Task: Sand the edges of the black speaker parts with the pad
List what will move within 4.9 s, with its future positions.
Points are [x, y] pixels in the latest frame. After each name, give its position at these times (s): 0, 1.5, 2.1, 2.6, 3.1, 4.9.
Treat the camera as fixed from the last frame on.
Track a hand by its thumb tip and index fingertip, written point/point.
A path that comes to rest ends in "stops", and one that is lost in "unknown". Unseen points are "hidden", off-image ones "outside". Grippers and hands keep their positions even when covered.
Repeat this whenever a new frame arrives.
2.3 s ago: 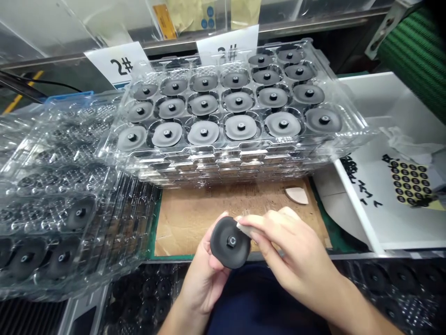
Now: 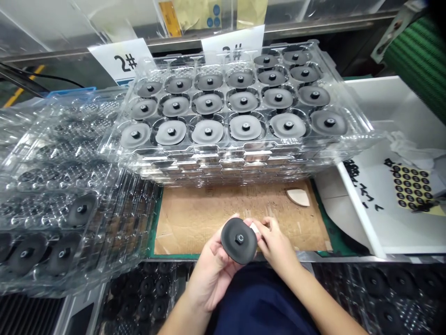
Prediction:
black speaker part (first): [239, 240] [253, 269] [256, 257] [257, 258] [245, 260] hidden
white wedge-shaped sanding pad: [255, 229] [237, 226] [266, 230] [254, 227] [222, 241] hidden
left hand: [227, 250]/[237, 219] [261, 267]/[266, 254] [244, 265]/[261, 237] [254, 283]/[256, 237] [232, 264]/[240, 231] unknown
right hand: [259, 234]/[251, 222] [253, 233]/[235, 235] [275, 240]/[260, 229] [265, 235]/[243, 237] [248, 238]/[225, 246] [255, 247]/[232, 252]

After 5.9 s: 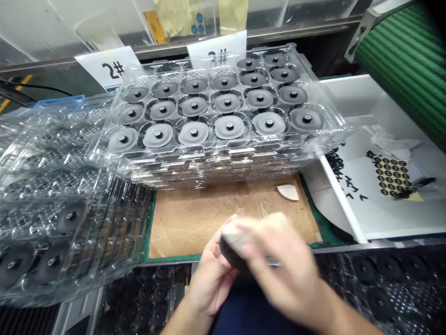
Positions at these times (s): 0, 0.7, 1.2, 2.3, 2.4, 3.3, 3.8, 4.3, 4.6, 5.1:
black speaker part (first): [236, 248] [234, 259] [226, 254] [250, 256] [249, 266] [261, 231] [265, 244] [237, 272] [209, 257] [202, 250]
white wedge-shaped sanding pad: [236, 235] [224, 247] [249, 208] [249, 234] [226, 247] [285, 256] [287, 236] [256, 231] [244, 228] [247, 238]
left hand: [230, 250]/[232, 219] [240, 260]/[244, 226] [217, 262]/[232, 225] [248, 258]/[261, 233] [248, 257]/[251, 219] [271, 238]/[256, 209] [264, 257]/[253, 216] [234, 261]/[242, 237] [198, 269]/[219, 228] [182, 265]/[212, 223]
right hand: [255, 242]/[241, 226] [246, 251]/[223, 253] [248, 212]/[237, 207] [260, 237]/[236, 243] [264, 247]/[237, 249] [284, 249]/[261, 243] [297, 238]/[276, 229] [234, 265]/[209, 271] [243, 228]/[235, 225] [236, 242]/[229, 241]

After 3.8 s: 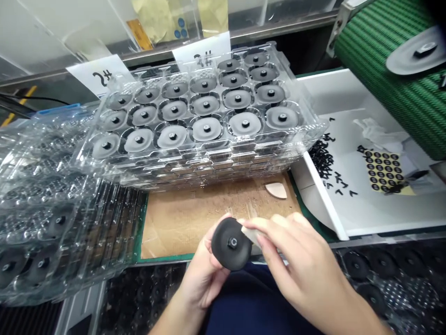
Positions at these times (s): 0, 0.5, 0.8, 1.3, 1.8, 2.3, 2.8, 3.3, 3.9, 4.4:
black speaker part (first): [232, 244] [204, 271] [175, 257] [170, 251] [187, 248] [202, 245] [203, 238] [208, 235] [202, 245] [185, 256]
white wedge-shaped sanding pad: [252, 235] [228, 231] [220, 229] [224, 238] [228, 235] [235, 229] [226, 225] [216, 223] [217, 243] [142, 259]
left hand: [225, 256]/[225, 217] [199, 261]/[214, 238] [161, 269]/[190, 230] [149, 265]/[185, 225] [168, 262]/[196, 223] [189, 262]/[209, 223] [193, 253]/[203, 216] [198, 246]/[209, 214] [185, 267]/[206, 221] [176, 259]/[213, 232]
right hand: [261, 237]/[243, 229] [187, 265]/[169, 271] [222, 228]/[217, 225] [217, 242]/[213, 241] [225, 243]/[219, 240] [238, 236]/[225, 223] [230, 221]/[221, 217] [227, 227]/[216, 209] [229, 245]/[212, 241] [173, 262]/[160, 272]

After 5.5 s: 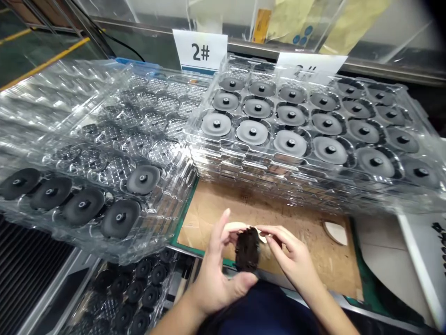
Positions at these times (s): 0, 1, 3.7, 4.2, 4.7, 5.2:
black speaker part (first): [247, 251] [282, 289] [107, 164] stops
left hand: [254, 278]/[227, 213] outside/[299, 234] unknown
right hand: [266, 237]/[257, 233] outside/[336, 312] unknown

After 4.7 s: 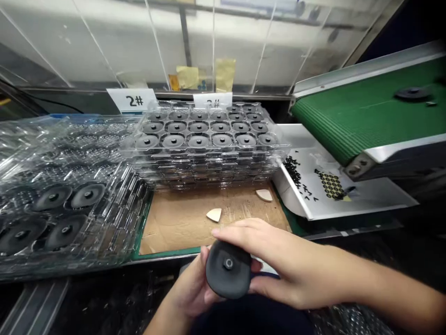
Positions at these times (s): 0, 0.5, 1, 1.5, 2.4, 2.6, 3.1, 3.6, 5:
black speaker part (second): [229, 267] [211, 212] [197, 200] [198, 197] [230, 189] [229, 185] [225, 184] [223, 188] [222, 188]
white wedge-shaped sanding pad: [214, 215] [214, 215] [213, 215] [219, 221] [227, 185] [230, 197] [233, 203] [235, 200] [215, 202]
right hand: [252, 277]/[213, 237] [240, 226]/[232, 199] [220, 212]/[213, 203] [220, 211]/[214, 210] [236, 182]/[227, 176] [234, 185]/[225, 181] [244, 187]/[233, 183] [237, 188]/[227, 187] [228, 186]/[218, 185]

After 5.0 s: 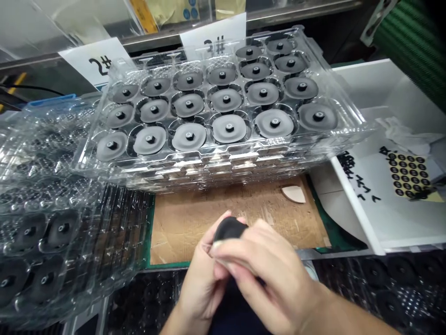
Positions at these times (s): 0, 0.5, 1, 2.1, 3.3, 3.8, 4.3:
black speaker part (second): [231, 239] [246, 271] hidden [231, 246] [245, 259] [238, 250] [231, 242]
white wedge-shaped sanding pad: [222, 255] [239, 242] [207, 249] [240, 264] [231, 243] [221, 258] [234, 215]
left hand: [233, 262]/[233, 222] [245, 286]/[255, 246] unknown
right hand: [243, 252]/[223, 249] [243, 249]/[219, 258] [230, 245]/[210, 245] [247, 253]/[227, 251] [261, 262]/[231, 263] [238, 279]/[222, 279] [243, 216]/[226, 217]

